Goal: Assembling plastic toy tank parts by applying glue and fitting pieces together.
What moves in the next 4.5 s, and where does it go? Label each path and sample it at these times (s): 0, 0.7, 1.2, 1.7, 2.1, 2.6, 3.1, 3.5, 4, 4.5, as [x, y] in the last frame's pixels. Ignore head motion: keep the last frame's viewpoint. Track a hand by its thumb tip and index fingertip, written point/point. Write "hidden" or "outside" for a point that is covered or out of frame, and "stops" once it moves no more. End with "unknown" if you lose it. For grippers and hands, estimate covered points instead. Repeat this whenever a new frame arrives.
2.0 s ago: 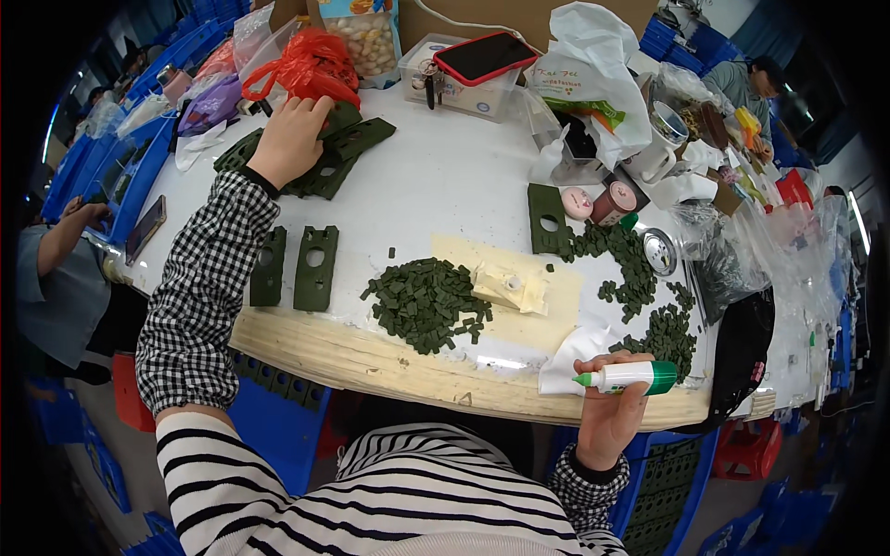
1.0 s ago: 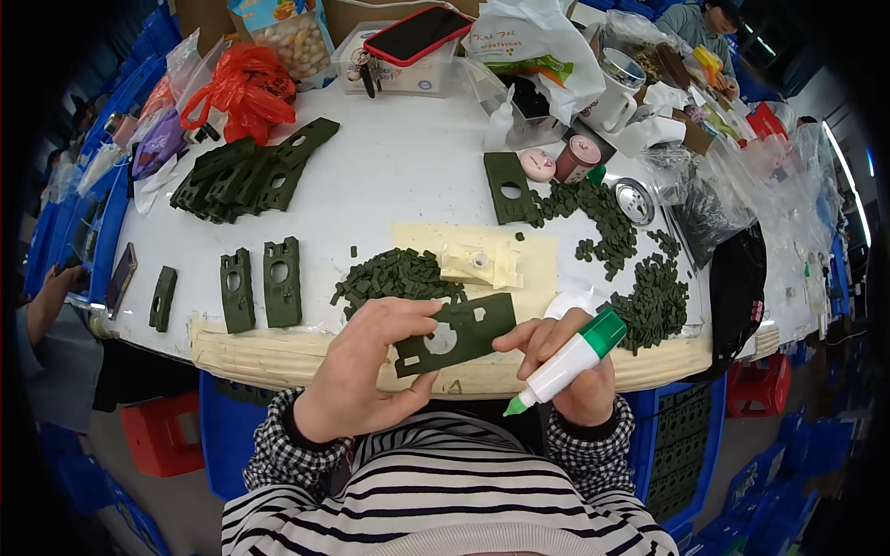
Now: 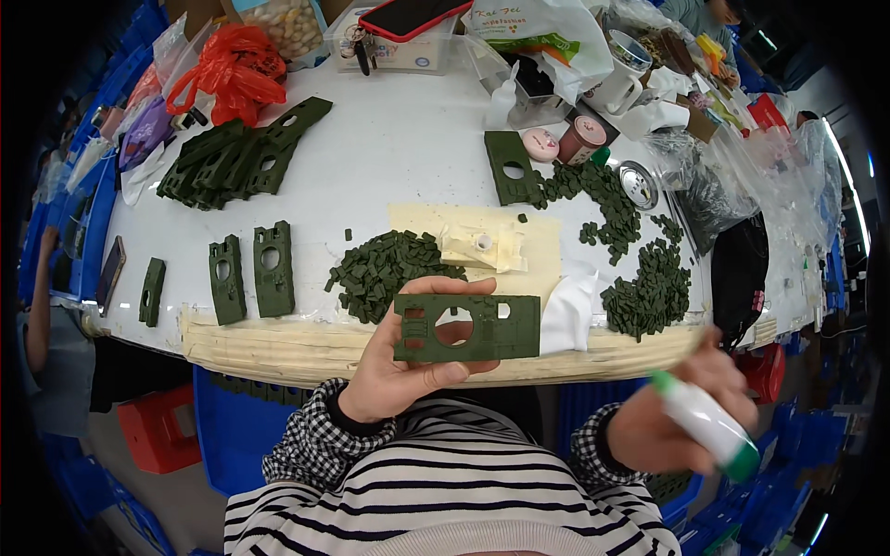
white and green glue bottle: [705, 424] [589, 320] [588, 321] [589, 322] [588, 321] [587, 322] [587, 321] [587, 320] [600, 322] [578, 318]
green plastic tank hull plate: [466, 328] [476, 339] [475, 340] [475, 339] [475, 340] [474, 337] [474, 336] [474, 335] [466, 321] [498, 366]
left hand: [466, 369]/[462, 282] [477, 379]/[476, 297] [477, 380]/[476, 297] [477, 380]/[477, 298] [478, 381]/[476, 297] [475, 376]/[473, 290] [477, 377]/[475, 290] [476, 372]/[473, 288] [443, 327]/[468, 270] [474, 362]/[510, 331]
right hand: [693, 458]/[706, 379] [598, 334]/[582, 294] stops

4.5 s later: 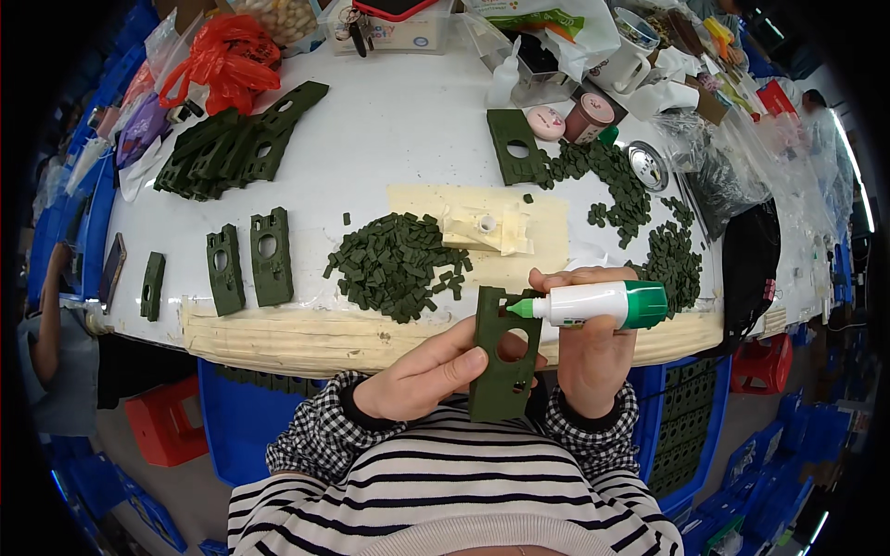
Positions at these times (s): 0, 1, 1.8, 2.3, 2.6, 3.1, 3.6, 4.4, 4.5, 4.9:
green plastic tank hull plate: [506, 354] [508, 356] [505, 356] [504, 354] [504, 354] [483, 358] stops
right hand: [602, 325]/[580, 275] [588, 331]/[575, 279] [586, 331]/[572, 283] [582, 332]/[571, 284] [582, 332]/[569, 282] [638, 330]/[598, 273] [626, 330]/[584, 278] [618, 330]/[581, 275] stops

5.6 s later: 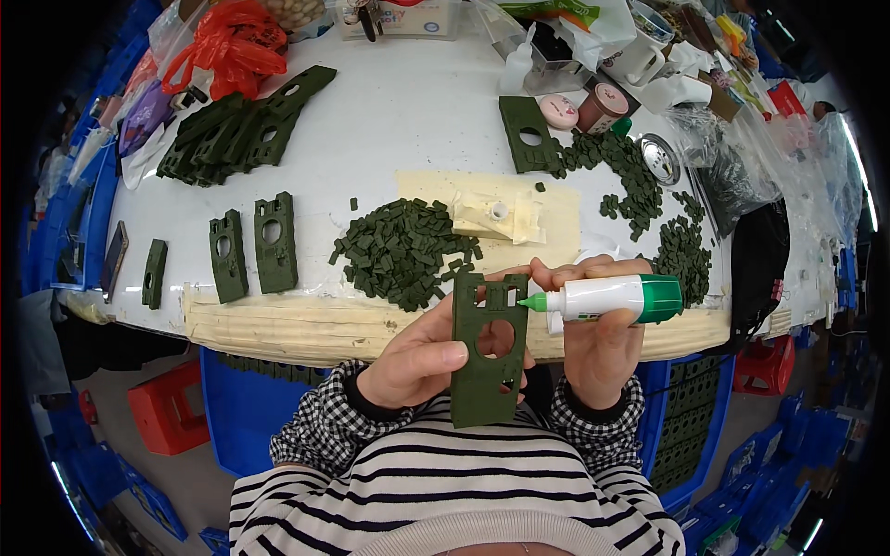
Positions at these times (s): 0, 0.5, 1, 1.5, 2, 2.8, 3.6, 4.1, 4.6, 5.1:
white and green glue bottle: [605, 297] [658, 283] [641, 288] [630, 295] [633, 312] [582, 321] [756, 376] [620, 289] [602, 292] [596, 296]
green plastic tank hull plate: [489, 349] [379, 310] [193, 270] [223, 257] [230, 255] stops
green plastic tank hull plate: [302, 88] [302, 88] [302, 88] [302, 88] [299, 90] [459, 314] [422, 305] [465, 309] [470, 312] [473, 315]
green plastic tank hull plate: [228, 256] [228, 256] [228, 256] [249, 253] [259, 252] stops
green plastic tank hull plate: [275, 243] [275, 243] [275, 243] [283, 244] [296, 246] stops
left hand: [466, 343]/[516, 277] [330, 299]/[386, 252] [179, 267]/[190, 260] [209, 253]/[210, 250] [308, 112]/[278, 89] [442, 350]/[446, 280] [439, 356]/[402, 254] [474, 357]/[458, 265] [482, 359]/[463, 263] [482, 357]/[468, 274]
right hand: [632, 319]/[591, 270] [692, 298]/[647, 256] [674, 306]/[636, 260] [660, 310]/[625, 268] [666, 330]/[628, 279] [592, 343]/[553, 294] [768, 406]/[756, 342] [634, 307]/[611, 259] [610, 312]/[595, 259] [595, 314]/[588, 265]

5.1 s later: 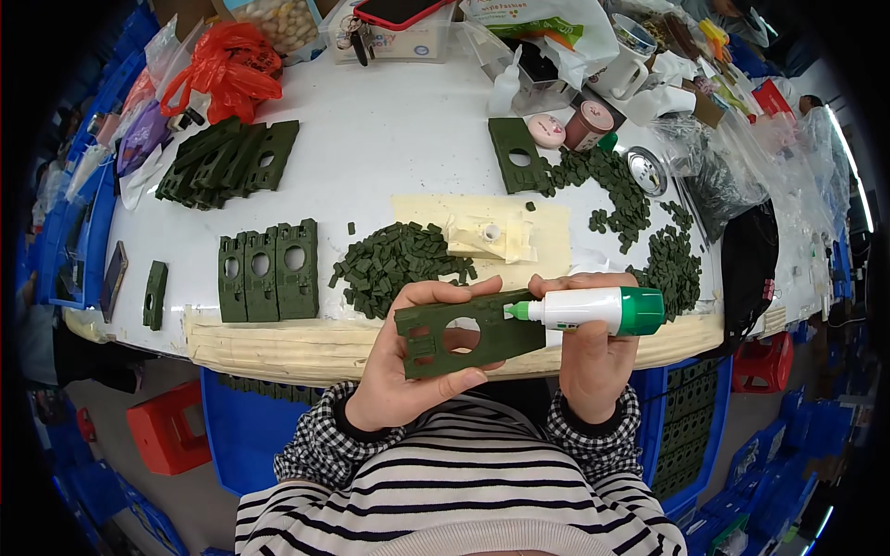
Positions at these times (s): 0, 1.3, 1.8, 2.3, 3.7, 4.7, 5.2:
white and green glue bottle: [587, 310] [588, 309] [587, 309] hidden hidden [591, 318] [571, 319]
green plastic tank hull plate: [470, 334] [472, 334] [470, 334] [470, 336] hidden [487, 363] [496, 370]

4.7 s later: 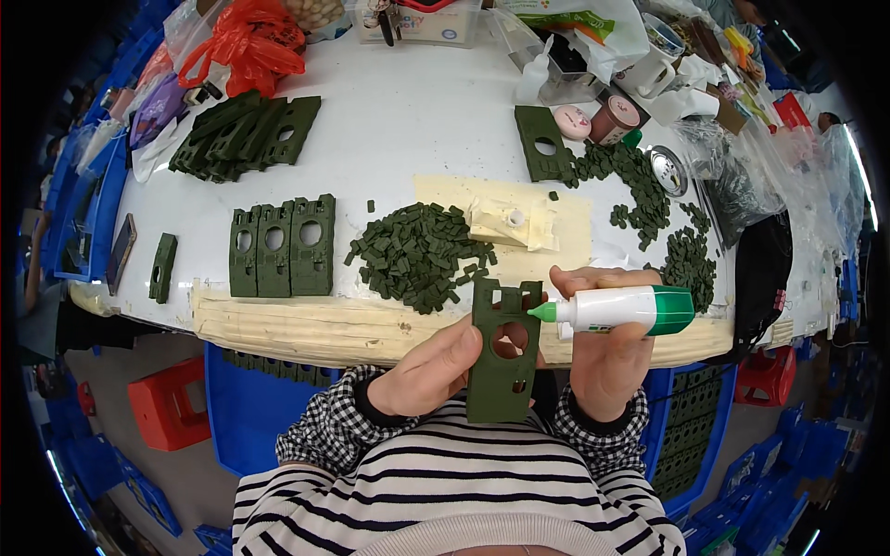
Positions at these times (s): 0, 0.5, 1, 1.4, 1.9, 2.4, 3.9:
white and green glue bottle: [615, 310] [594, 309] [596, 310] [597, 308] [600, 309] [593, 314] [623, 308]
left hand: [473, 322]/[531, 314] [488, 339]/[532, 337] [490, 340]/[533, 321] [490, 342]/[530, 318] [492, 334]/[538, 335] [492, 332]/[537, 338] [476, 331]/[521, 315]
right hand: [634, 333]/[603, 275] [594, 330]/[587, 276] [596, 332]/[589, 277] [597, 332]/[590, 277] [608, 328]/[593, 276] [595, 334]/[585, 282] [639, 327]/[611, 275]

